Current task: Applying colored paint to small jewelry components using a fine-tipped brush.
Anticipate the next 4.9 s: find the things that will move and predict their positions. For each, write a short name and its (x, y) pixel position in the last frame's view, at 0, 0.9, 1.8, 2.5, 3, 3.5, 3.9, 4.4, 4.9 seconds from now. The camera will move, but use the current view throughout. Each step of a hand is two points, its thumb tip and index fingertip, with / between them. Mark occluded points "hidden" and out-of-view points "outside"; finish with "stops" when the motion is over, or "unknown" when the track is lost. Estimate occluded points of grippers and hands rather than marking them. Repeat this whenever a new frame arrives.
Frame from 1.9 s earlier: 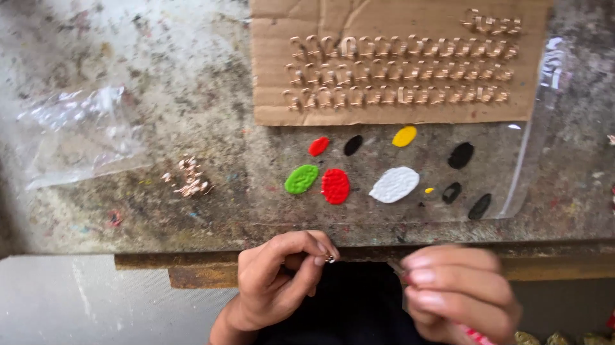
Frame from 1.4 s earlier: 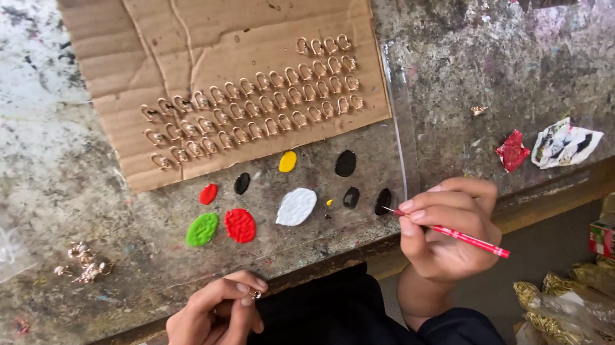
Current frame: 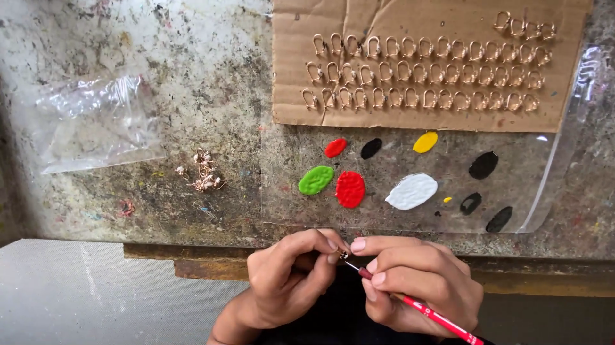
red fine-tipped brush: (417, 305) (409, 304) (406, 305) (406, 304) (404, 304) (404, 303) (405, 303) (430, 311) (462, 325)
right hand: (366, 272)/(378, 276) (359, 275)/(373, 279) (358, 279)/(369, 278) (357, 277)/(371, 279) (359, 279)/(370, 278) (357, 277)/(372, 278) (359, 275)/(372, 279) (393, 292)/(418, 295) (418, 295)/(431, 296)

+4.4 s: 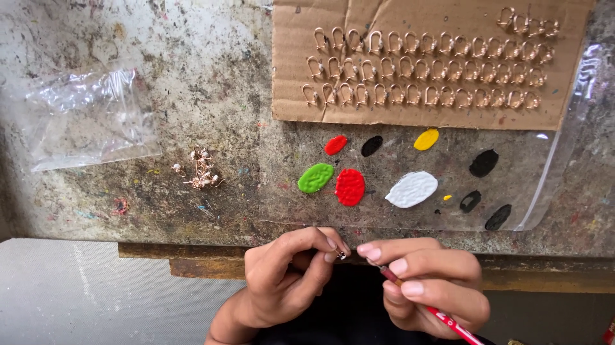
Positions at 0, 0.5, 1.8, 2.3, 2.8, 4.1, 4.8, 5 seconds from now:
red fine-tipped brush: (430, 308) (461, 321) (610, 280) (600, 277) (420, 322) (408, 307) stops
small rose-gold U-shaped jewelry clip: (340, 253) (343, 257) (333, 265) (343, 267) (335, 265) stops
left hand: (330, 251)/(330, 247) (332, 254)/(331, 252) (329, 262)/(325, 258) (337, 260)/(334, 266) (320, 255)/(326, 262) stops
right hand: (393, 289)/(418, 291) (417, 292)/(430, 292) (575, 247)/(571, 247) (567, 247)/(560, 245) (368, 300)/(381, 303) (362, 283)/(376, 289) (365, 286)/(378, 288) (366, 286)/(378, 289)

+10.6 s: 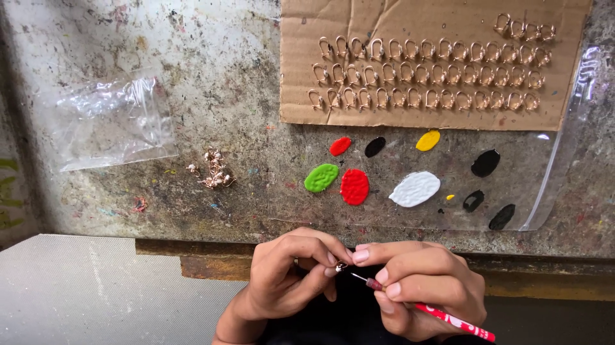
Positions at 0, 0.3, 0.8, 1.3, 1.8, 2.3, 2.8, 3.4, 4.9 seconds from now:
red fine-tipped brush: (423, 307) (425, 305) (429, 305) (430, 309) (417, 312) (431, 311) (514, 330) (506, 316) (525, 312)
small rose-gold U-shaped jewelry clip: (340, 266) (339, 268) (346, 279) (344, 284) (342, 282) (345, 279) (354, 277) hidden (470, 25)
left hand: (333, 263)/(326, 263) (338, 274)/(330, 268) (345, 279)/(331, 269) (337, 273)/(338, 273) (332, 270)/(334, 270) (338, 271)/(339, 270) (344, 272)/(342, 274) (383, 77)/(389, 91) (505, 9)/(511, 11)
right hand: (387, 293)/(394, 291) (387, 288)/(396, 287) (388, 289)/(399, 288) (390, 295)/(401, 292) (372, 300)/(388, 299) (387, 295)/(407, 288) (489, 309)/(512, 314) (480, 289)/(498, 295) (501, 291)/(516, 298)

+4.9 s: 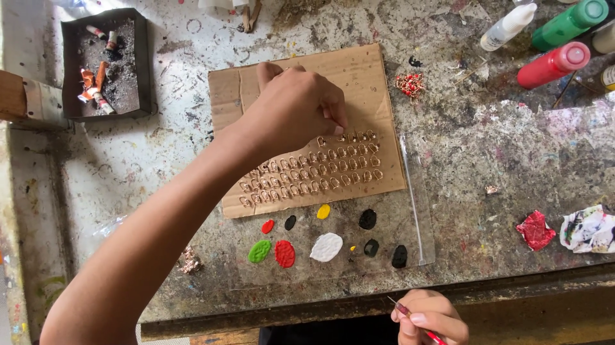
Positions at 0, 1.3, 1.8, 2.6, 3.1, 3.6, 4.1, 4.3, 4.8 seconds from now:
red fine-tipped brush: (426, 330) (429, 328) (432, 329) (433, 329) (433, 327) (434, 328) (438, 330) stops
left hand: (339, 129)/(340, 130) (329, 135)/(337, 136) (332, 137)/(337, 138) (322, 141)/(320, 134) (330, 141)/(323, 134) (328, 139)/(321, 135) (329, 140)/(322, 137) (327, 139)/(321, 137) (178, 222)/(168, 223)

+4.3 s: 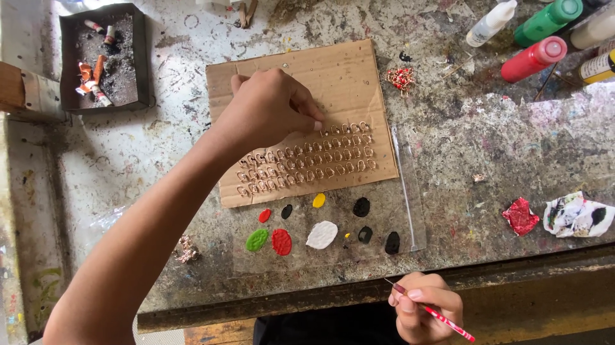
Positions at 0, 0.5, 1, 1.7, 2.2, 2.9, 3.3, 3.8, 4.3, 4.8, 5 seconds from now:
red fine-tipped brush: (430, 310) (433, 311) (429, 298) (429, 296) (425, 309) (412, 263) (428, 264) (431, 275) (430, 275) (444, 292) (381, 313)
small rose-gold U-shaped jewelry clip: hidden hidden hidden hidden (185, 288) (273, 318) (276, 316) (281, 319) (275, 316) (270, 309) (269, 301)
left hand: (323, 130)/(316, 128) (180, 202)/(171, 204) (155, 278)/(155, 268) (172, 274)/(179, 271) (178, 288)/(176, 295) (275, 311)/(270, 319) (277, 316)/(272, 318) (285, 316)/(274, 321) (273, 314)/(270, 318) (265, 307)/(263, 306) (263, 298)/(263, 298)
right hand: (407, 299)/(416, 296) (408, 298)/(419, 295) (413, 291)/(431, 291) (414, 283)/(430, 286) (404, 290)/(423, 295) (394, 248)/(407, 253) (412, 251)/(424, 254) (415, 262)/(426, 266) (414, 264)/(424, 268) (428, 280)/(445, 284) (355, 314)/(357, 306)

